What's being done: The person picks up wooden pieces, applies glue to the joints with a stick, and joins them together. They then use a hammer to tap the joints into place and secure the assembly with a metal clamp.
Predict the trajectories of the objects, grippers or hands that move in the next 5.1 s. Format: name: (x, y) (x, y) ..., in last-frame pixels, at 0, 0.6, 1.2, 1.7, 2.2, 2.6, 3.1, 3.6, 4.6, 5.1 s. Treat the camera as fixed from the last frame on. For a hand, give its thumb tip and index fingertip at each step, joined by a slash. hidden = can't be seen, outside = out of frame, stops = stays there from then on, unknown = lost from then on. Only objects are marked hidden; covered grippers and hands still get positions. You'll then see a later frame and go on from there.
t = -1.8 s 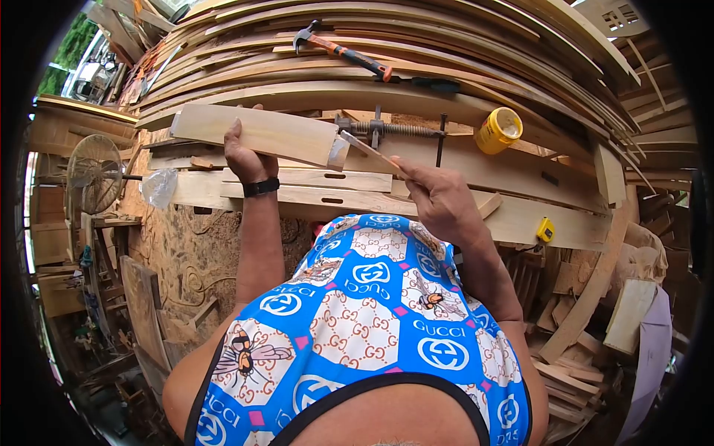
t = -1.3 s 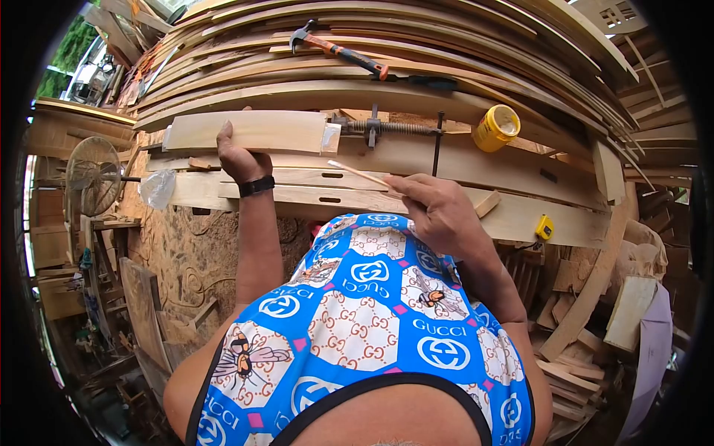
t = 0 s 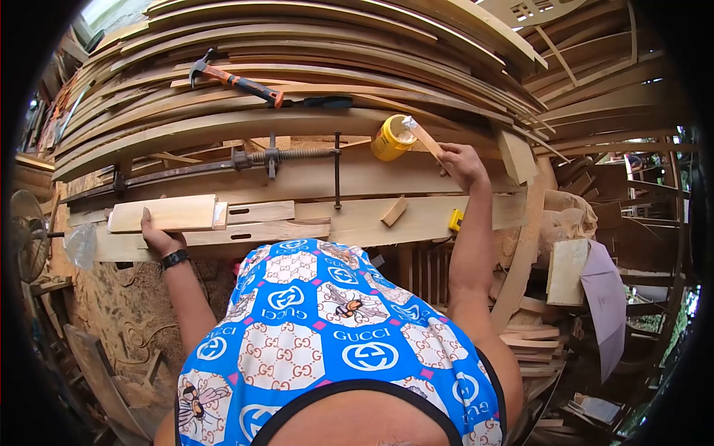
short wooden piece with tenons: (167, 214) (176, 215) (201, 204) (204, 204) stops
flat wooden glue stick: (428, 140) (278, 217) (271, 223) (268, 222) (278, 229) (275, 228) (273, 226) (292, 223) (273, 188) (268, 197)
left hand: (143, 208)/(159, 193) (159, 197)/(174, 190) (188, 193)/(196, 188) (191, 192)/(198, 185) (194, 192)/(200, 182) (197, 190)/(205, 183) (196, 186)/(207, 190) stops
right hand: (441, 156)/(433, 145) (298, 213)/(288, 209) (293, 222)/(285, 217) (292, 221)/(281, 214) (292, 232)/(286, 222) (286, 229)/(281, 222) (281, 227)/(285, 223) (293, 226)/(294, 221) (300, 188)/(276, 178) (292, 188)/(273, 190)

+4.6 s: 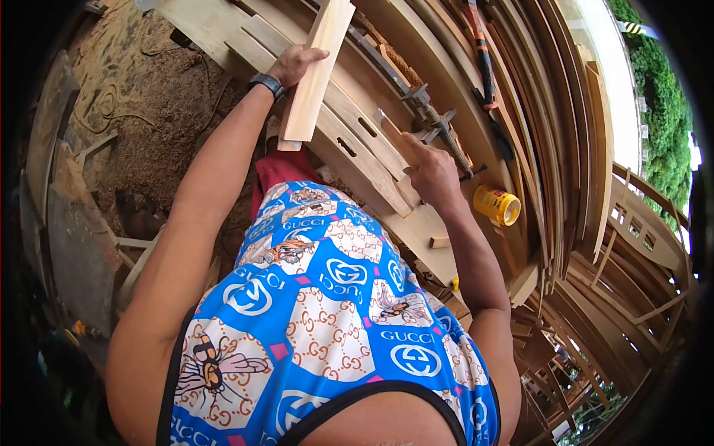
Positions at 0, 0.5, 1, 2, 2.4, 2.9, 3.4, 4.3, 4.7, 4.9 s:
flat wooden glue stick: (394, 135) (381, 136) (388, 138) (401, 145) (388, 136) (401, 137) (389, 142) (415, 142) (400, 142) (392, 137)
left hand: (321, 50)/(328, 56) (324, 51)/(324, 57) (326, 49)/(327, 58) (330, 53)/(335, 58) (325, 58)/(337, 56) (336, 52)/(332, 62) stops
right hand: (414, 163)/(406, 132) (409, 155)/(390, 135) (419, 151)/(397, 138) (423, 160)/(411, 144) (416, 159)/(398, 140) (422, 161)/(416, 137) (399, 154)/(407, 160) (423, 164)/(429, 161) (422, 161)/(412, 141) (422, 152)/(407, 135)

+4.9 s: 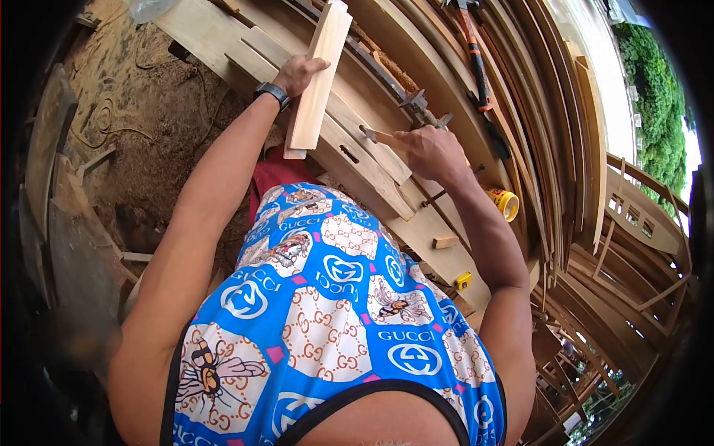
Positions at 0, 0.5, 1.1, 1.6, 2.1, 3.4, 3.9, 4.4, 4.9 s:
short wooden piece with tenons: (319, 78) (315, 79) (315, 79) (315, 77) (314, 77) (372, 88) stops
flat wooden glue stick: (384, 137) (378, 135) (372, 133) (389, 127) (366, 126) (429, 149) (430, 148) (418, 142) (435, 159)
left hand: (326, 60)/(321, 68) (321, 58)/(320, 65) (323, 58)/(323, 64) (322, 56)/(321, 63) (320, 56)/(320, 61) (381, 72)/(367, 79) (384, 72)/(371, 78) stops
right hand: (414, 150)/(399, 135) (375, 135)/(378, 139) (392, 141)/(398, 147) (410, 136)/(407, 134) (384, 134)/(387, 142) (451, 163)/(441, 158) (453, 162)/(452, 161) (432, 156)/(433, 159) (444, 171)/(442, 171)

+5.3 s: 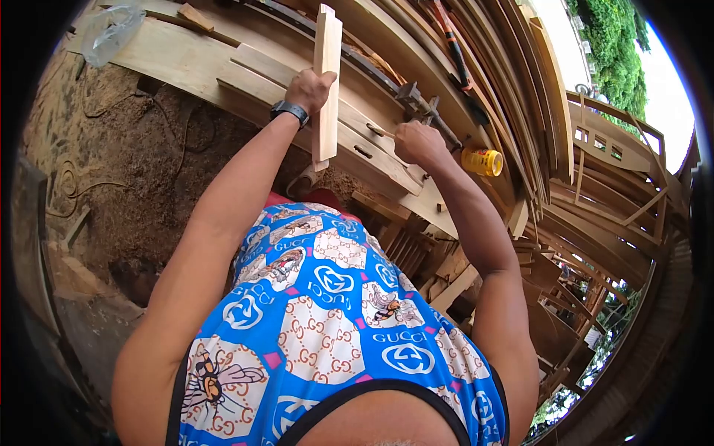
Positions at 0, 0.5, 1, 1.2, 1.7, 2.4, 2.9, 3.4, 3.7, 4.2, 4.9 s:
short wooden piece with tenons: (327, 87) (325, 87) (290, 91) (259, 80) (200, 86) (201, 93) (221, 29) (265, 39) (263, 41) (283, 53) (269, 63)
flat wooden glue stick: (385, 133) (394, 136) (515, 175) (501, 178) (471, 154) (476, 182) stops
left hand: (332, 70)/(323, 80) (333, 68)/(321, 79) (298, 74)/(294, 71) (261, 54)/(268, 61) (178, 59)/(200, 53) (181, 67)/(195, 64) (218, 8)/(218, 2) (249, 14)/(262, 11) (251, 18)/(262, 14) (281, 35)/(280, 32) (279, 74)/(275, 64)
right hand: (405, 143)/(409, 146) (414, 146)/(416, 150) (513, 188)/(518, 183) (492, 189)/(501, 186) (460, 162)/(473, 158) (424, 181)/(435, 169) (397, 190)/(404, 178) (392, 189)/(398, 177) (391, 190)/(399, 178) (386, 188)/(393, 174) (368, 179)/(374, 164)

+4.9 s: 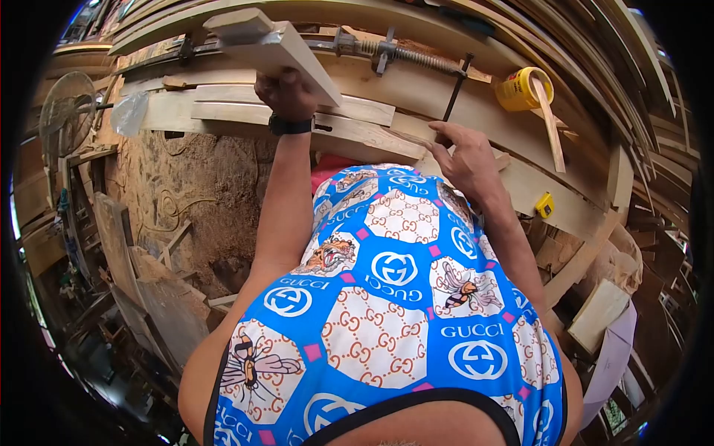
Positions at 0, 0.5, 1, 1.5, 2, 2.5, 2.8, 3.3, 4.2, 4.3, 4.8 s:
short wooden piece with tenons: (284, 58) (311, 78) (314, 86) (310, 71) (306, 59) (296, 62) (299, 60) (299, 66) (326, 69) (313, 75) (348, 75)
orange and black claw hammer: outside outside outside outside outside outside hidden outside (453, 7) (467, 16) (462, 176)
long wooden rail with mortise slot: (312, 101) (312, 101) (312, 101) (312, 101) (312, 101) (312, 101) (312, 101) (312, 101) (312, 101) (312, 101) (270, 92)
left hand: (299, 64)/(291, 56) (320, 80)/(320, 71) (338, 85)/(323, 70) (293, 58)/(286, 33) (247, 49)/(291, 31) (242, 58)/(284, 39) (248, 59)/(289, 45) (247, 60)/(284, 46) (274, 51)/(307, 39) (266, 54)/(304, 50) (330, 66)/(353, 92)
right hand: (432, 142)/(435, 123) (396, 118)/(391, 91) (408, 2)/outside outside outside outside unknown

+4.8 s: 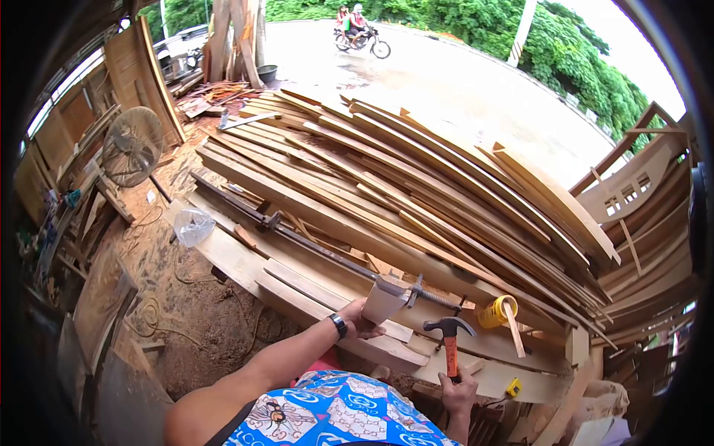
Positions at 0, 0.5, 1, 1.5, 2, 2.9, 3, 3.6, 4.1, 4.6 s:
short wooden piece with tenons: (384, 302) (386, 327) (379, 321) (376, 314) (367, 329) (371, 338) (372, 344) stops
orange and black claw hammer: (452, 366) (430, 393) (453, 424) (454, 439) (455, 433) (520, 409) (513, 416) (491, 392) (455, 392) (463, 390)
long wooden rail with mortise slot: (332, 298) (331, 287) (365, 229) (341, 259) (338, 275) (345, 282) (345, 281) (340, 288) stops
left hand: (374, 293)/(383, 314) (378, 299)/(387, 306) (395, 262)/(399, 238) (385, 281)/(387, 262) (372, 295)/(374, 273) (381, 319)/(382, 304) (381, 320)/(382, 305) (377, 326)/(379, 310) stops
right hand: (442, 372)/(452, 360) (420, 402)/(432, 392) (444, 431)/(453, 420) outside/(454, 436) (445, 441)/(454, 432) (502, 430)/(536, 392) (501, 433)/(528, 392) (476, 408)/(486, 367) (461, 396)/(450, 373) (460, 396)/(450, 370)

